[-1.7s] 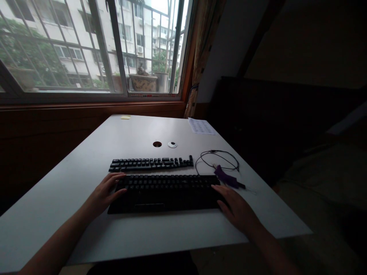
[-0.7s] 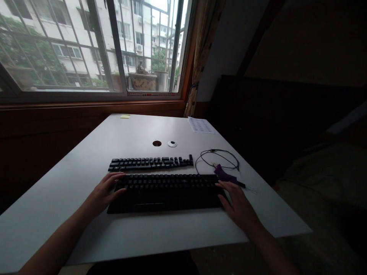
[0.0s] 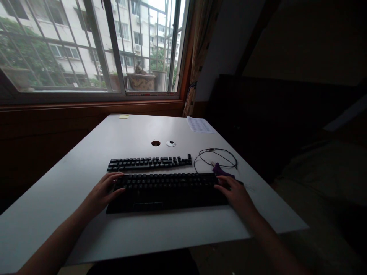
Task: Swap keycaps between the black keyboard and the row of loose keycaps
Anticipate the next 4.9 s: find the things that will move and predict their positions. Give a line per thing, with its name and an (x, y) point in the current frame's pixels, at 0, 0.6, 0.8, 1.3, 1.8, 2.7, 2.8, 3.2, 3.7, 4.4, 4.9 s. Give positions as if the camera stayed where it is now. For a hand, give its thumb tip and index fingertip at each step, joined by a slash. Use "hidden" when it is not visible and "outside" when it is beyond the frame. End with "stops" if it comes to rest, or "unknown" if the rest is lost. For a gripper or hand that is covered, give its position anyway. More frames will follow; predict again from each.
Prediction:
purple cloth: (221, 171) (221, 171) (221, 171) (221, 171) (221, 171) (224, 176) (224, 178) (211, 182) stops
right hand: (216, 185)/(217, 179) (215, 184)/(214, 181) (208, 185)/(206, 180) (209, 186)/(204, 180) (210, 185)/(205, 178) (222, 173)/(220, 172) (223, 173)/(222, 171) (211, 187)/(208, 185) (209, 185)/(205, 182) (208, 184)/(204, 179) (211, 184)/(206, 180)

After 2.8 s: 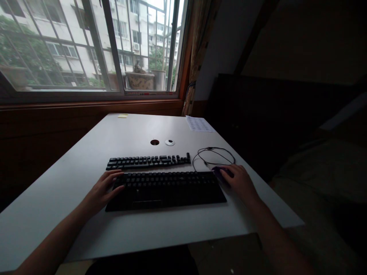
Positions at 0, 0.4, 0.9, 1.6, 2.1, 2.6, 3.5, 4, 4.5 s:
purple cloth: (221, 175) (208, 179) (209, 183) (209, 181) (210, 182) (214, 189) (210, 186) (215, 189) (211, 189)
right hand: (221, 171)/(220, 169) (209, 185)/(206, 183) (207, 183)/(203, 180) (206, 182)/(203, 178) (209, 182)/(205, 178) (210, 181)/(208, 181) (208, 185)/(204, 180) (215, 178)/(215, 179) (208, 186)/(208, 185)

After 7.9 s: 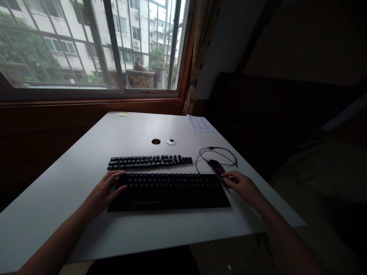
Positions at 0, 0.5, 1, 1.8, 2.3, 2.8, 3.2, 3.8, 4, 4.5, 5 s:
right hand: (224, 179)/(222, 178) (224, 186)/(221, 183) (222, 186)/(221, 183) (223, 184)/(222, 183) (221, 185)/(221, 183) (222, 184)/(221, 184) (224, 185)/(222, 184) (223, 186)/(221, 185) (220, 188)/(219, 186) (224, 190)/(224, 188) (227, 196)/(223, 189)

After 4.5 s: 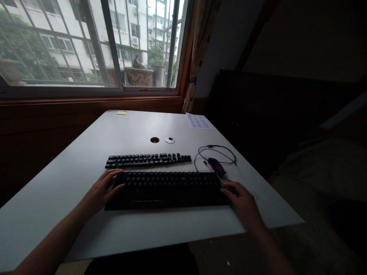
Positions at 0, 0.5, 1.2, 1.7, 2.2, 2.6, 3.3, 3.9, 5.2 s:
right hand: (222, 189)/(223, 186) (226, 194)/(222, 187) (226, 191)/(225, 183) (225, 188)/(222, 181) (221, 189)/(218, 187) (226, 190)/(221, 183) (226, 191)/(221, 186) (231, 190)/(226, 182) (227, 191)/(223, 184)

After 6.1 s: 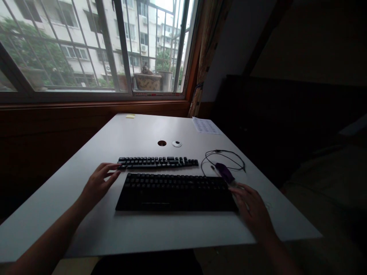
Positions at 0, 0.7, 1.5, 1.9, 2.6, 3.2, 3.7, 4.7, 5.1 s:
black keycap: (120, 159) (122, 158) (119, 157) (123, 183) (127, 187) (127, 188) (125, 189) stops
left hand: (120, 173)/(121, 168) (124, 157)/(123, 158) (118, 159)/(117, 158) (119, 185)/(122, 181) (123, 192)/(127, 194) (121, 193)/(126, 193) (121, 194)/(127, 186) (123, 188)/(121, 192) (124, 188)/(121, 194)
right hand: (237, 198)/(230, 191) (237, 198)/(234, 188) (237, 198)/(234, 189) (237, 198)/(234, 189) (236, 198)/(233, 190) (201, 200)/(193, 194) (132, 212)/(129, 192) (134, 215)/(125, 198) (135, 214)/(125, 200)

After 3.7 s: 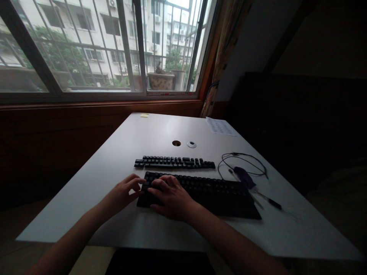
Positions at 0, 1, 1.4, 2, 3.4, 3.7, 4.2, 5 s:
black keycap: (144, 157) (144, 157) (144, 157) (144, 157) (144, 157) (145, 157) (143, 156) (152, 186)
left hand: (141, 191)/(146, 184) (143, 185)/(139, 189) (143, 185)/(140, 190) (143, 185)/(140, 190) (146, 156)/(145, 155) (147, 158)/(145, 157) (144, 158)/(143, 156) (151, 191)/(153, 189)
right hand: (151, 209)/(148, 189) (153, 212)/(145, 195) (154, 211)/(144, 196) (155, 210)/(146, 193) (154, 211)/(145, 196) (156, 209)/(146, 195) (172, 184)/(168, 177) (170, 184)/(165, 180)

